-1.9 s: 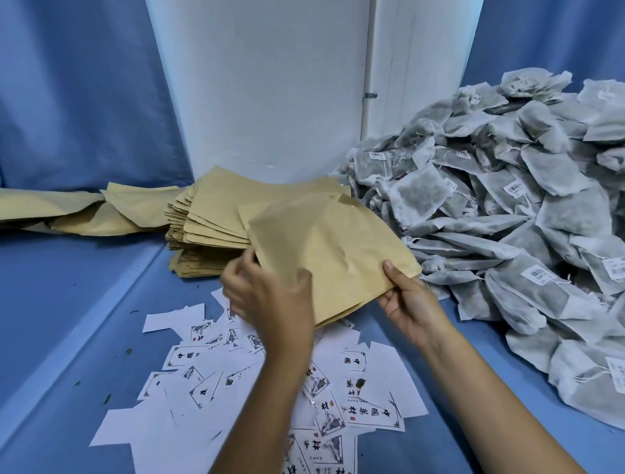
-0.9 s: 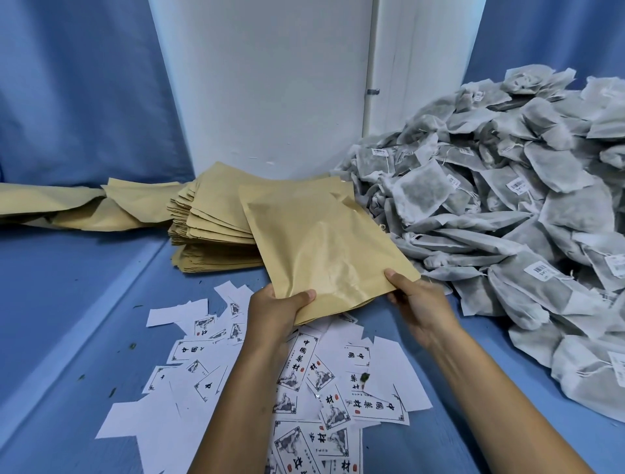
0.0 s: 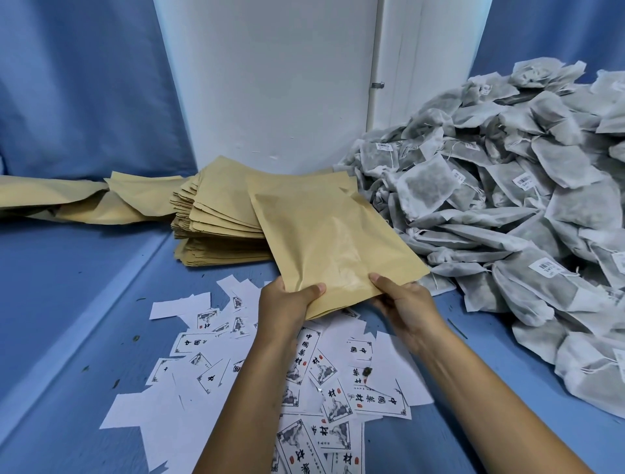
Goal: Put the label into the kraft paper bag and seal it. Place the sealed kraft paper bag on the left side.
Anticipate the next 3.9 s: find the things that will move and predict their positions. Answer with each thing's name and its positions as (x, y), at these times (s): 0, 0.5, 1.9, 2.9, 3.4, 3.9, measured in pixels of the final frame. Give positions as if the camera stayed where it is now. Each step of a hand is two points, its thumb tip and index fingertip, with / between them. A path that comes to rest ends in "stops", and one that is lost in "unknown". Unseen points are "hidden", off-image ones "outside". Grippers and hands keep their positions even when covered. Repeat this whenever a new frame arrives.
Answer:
plain kraft paper bag: (332, 245) (337, 246) (333, 244) (319, 170) (156, 161) (119, 168)
left hand: (321, 284)/(309, 278) (326, 287)/(316, 280) (325, 309)/(314, 314) (257, 226)/(259, 217) (61, 188)/(86, 189) (157, 248)/(153, 238)
right hand: (368, 277)/(368, 276) (353, 286)/(359, 292) (369, 278)/(372, 280) (381, 227)/(386, 211) (199, 195)/(213, 188) (290, 238)/(279, 239)

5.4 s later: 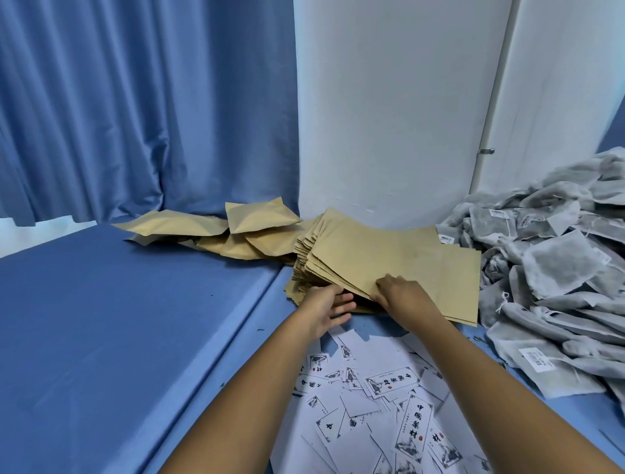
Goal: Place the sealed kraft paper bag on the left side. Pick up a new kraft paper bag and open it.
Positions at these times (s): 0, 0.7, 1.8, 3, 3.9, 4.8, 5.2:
kraft paper bag with window: (400, 264) (421, 258) (426, 250) (399, 215) (416, 378) (434, 401) (460, 423)
left hand: (341, 291)/(344, 291) (331, 269)/(305, 240) (349, 232)/(332, 243) (329, 201)/(354, 208) (467, 343)/(448, 338) (455, 377)/(455, 382) (463, 375)/(469, 375)
right hand: (372, 289)/(381, 286) (411, 280)/(409, 278) (404, 291)/(430, 274) (381, 281)/(364, 262) (452, 324)/(425, 329) (452, 379)/(434, 358) (455, 380)/(457, 389)

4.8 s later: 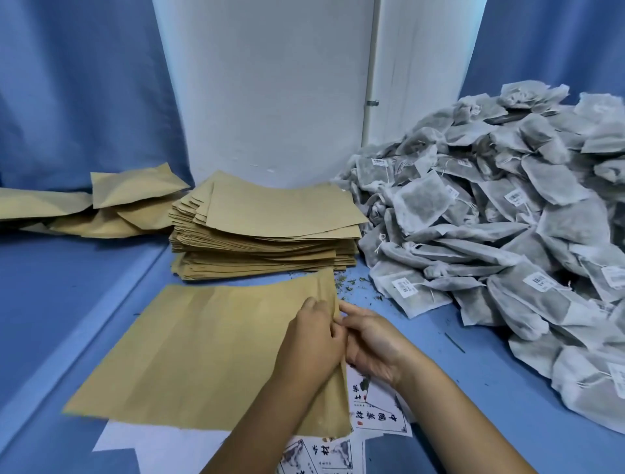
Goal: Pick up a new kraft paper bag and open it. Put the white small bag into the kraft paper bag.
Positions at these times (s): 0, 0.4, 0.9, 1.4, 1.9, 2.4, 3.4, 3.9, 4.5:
kraft paper bag with window: (220, 357) (225, 363) (238, 348) (245, 339) (238, 342) (233, 292) (241, 313) (252, 322) (258, 318)
left hand: (333, 318)/(330, 323) (337, 315)/(341, 314) (355, 331)/(355, 332) (345, 319)/(323, 300) (332, 324)/(327, 294) (311, 303)/(327, 259) (369, 343)/(397, 328) (350, 306)/(333, 313) (336, 292)/(324, 318)
right hand: (330, 321)/(314, 305) (333, 321)/(330, 329) (341, 312)/(335, 311) (346, 323)/(345, 320) (331, 325)/(329, 321) (355, 321)/(340, 324) (355, 372)/(328, 361) (317, 318)/(303, 315) (396, 299)/(433, 274)

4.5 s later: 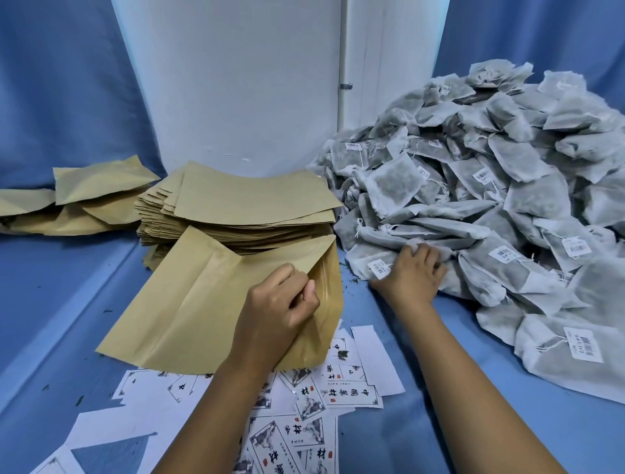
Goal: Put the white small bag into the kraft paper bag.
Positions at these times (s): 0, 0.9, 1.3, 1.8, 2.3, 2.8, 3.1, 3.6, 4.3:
kraft paper bag with window: (225, 305) (212, 302) (216, 301) (214, 303) (207, 309) (223, 309) (221, 309) (215, 306) (216, 308)
bunch of white sachets: (415, 254) (379, 255) (388, 243) (352, 286) (323, 281) (238, 298) (181, 309) (174, 299) (169, 297)
bunch of white sachets: hidden hidden hidden (341, 239) (341, 239) (341, 239) (341, 239) (338, 229) (344, 215)
left hand: (304, 275)/(293, 302) (285, 271)/(277, 299) (293, 276)/(285, 302) (286, 270)/(280, 301) (289, 278)/(284, 309) (288, 266)/(284, 306) (298, 273)/(290, 309) (289, 266)/(282, 306) (287, 276)/(278, 312)
right hand: (371, 281)/(406, 255) (377, 260)/(373, 255) (411, 240)/(397, 227) (360, 276)/(347, 265) (302, 301)/(303, 281) (295, 278)/(301, 290) (286, 308)/(280, 320) (351, 242)/(353, 237) (346, 238)/(349, 232)

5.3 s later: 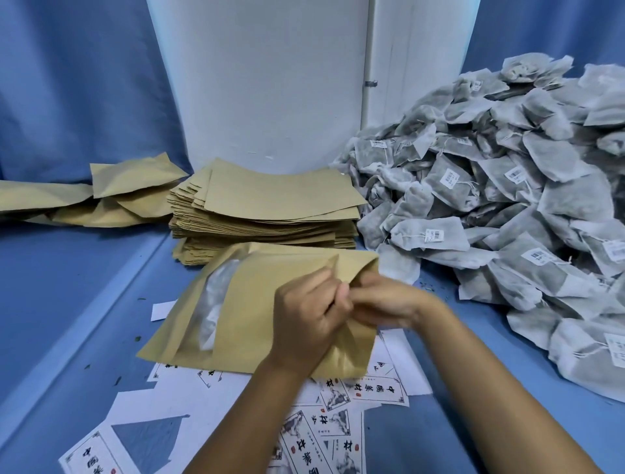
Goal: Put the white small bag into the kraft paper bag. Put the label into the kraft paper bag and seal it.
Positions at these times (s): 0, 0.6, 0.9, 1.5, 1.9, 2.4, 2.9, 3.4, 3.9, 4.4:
kraft paper bag with window: (259, 311) (253, 308) (252, 306) (248, 307) (253, 309) (335, 195) (308, 243) (317, 230) (313, 232) (313, 234)
bunch of white sachets: (212, 315) (202, 315) (201, 315) (197, 313) (201, 312) (303, 150) (270, 199) (285, 179) (284, 195) (279, 196)
bunch of white sachets: (223, 281) (217, 280) (214, 280) (213, 278) (221, 277) (338, 130) (305, 189) (314, 177) (316, 185) (310, 188)
white paper label: (389, 344) (389, 342) (391, 296) hidden hidden hidden (305, 294) (319, 283) (290, 277) (290, 285)
left hand: (334, 272)/(326, 307) (329, 273)/(321, 308) (329, 273)/(319, 307) (317, 268)/(309, 304) (349, 287)/(343, 303) (365, 291)/(357, 297) (336, 292)/(339, 279) (324, 276)/(317, 266) (277, 278)/(291, 267) (281, 278)/(296, 272)
right hand: (329, 308)/(330, 302) (381, 334)/(385, 328) (375, 277)/(385, 276) (361, 271)/(351, 273) (368, 238)/(324, 259) (396, 235)/(381, 228) (356, 263)/(351, 256) (368, 265)/(362, 260) (359, 249)/(344, 280) (318, 300)/(293, 284)

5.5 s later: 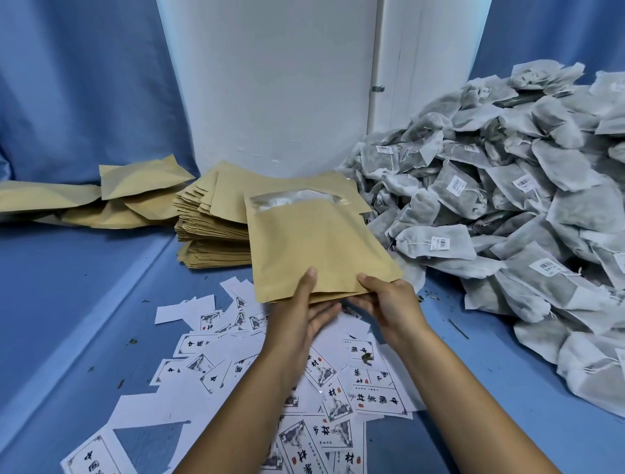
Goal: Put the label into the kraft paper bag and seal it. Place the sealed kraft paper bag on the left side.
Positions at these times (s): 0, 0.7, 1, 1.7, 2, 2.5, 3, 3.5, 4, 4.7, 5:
kraft paper bag with window: (314, 246) (309, 248) (312, 247) (332, 243) (338, 244) (336, 244) (333, 245) (329, 244) (325, 243) (188, 186) (46, 97)
bunch of white sachets: (278, 201) (275, 205) (275, 205) (296, 201) (301, 201) (296, 206) (294, 206) (288, 206) (291, 199) (150, 136) outside
bunch of white sachets: (309, 196) (306, 198) (307, 198) (324, 194) (328, 193) (325, 195) (323, 196) (317, 196) (320, 193) (190, 128) (29, 53)
left hand: (316, 274)/(315, 274) (304, 288)/(303, 282) (307, 286)/(305, 281) (298, 285)/(301, 289) (314, 291)/(320, 299) (325, 295)/(328, 311) (323, 294)/(324, 307) (321, 292)/(321, 307) (314, 290)/(311, 289) (141, 252)/(138, 229) (99, 191)/(106, 204)
right hand: (363, 274)/(359, 272) (370, 273)/(373, 282) (353, 280)/(357, 282) (356, 277)/(364, 277) (345, 286)/(353, 292) (331, 294)/(333, 299) (355, 279)/(361, 271) (382, 264)/(389, 263) (401, 267)/(390, 266) (264, 232)/(253, 224) (202, 206)/(211, 185)

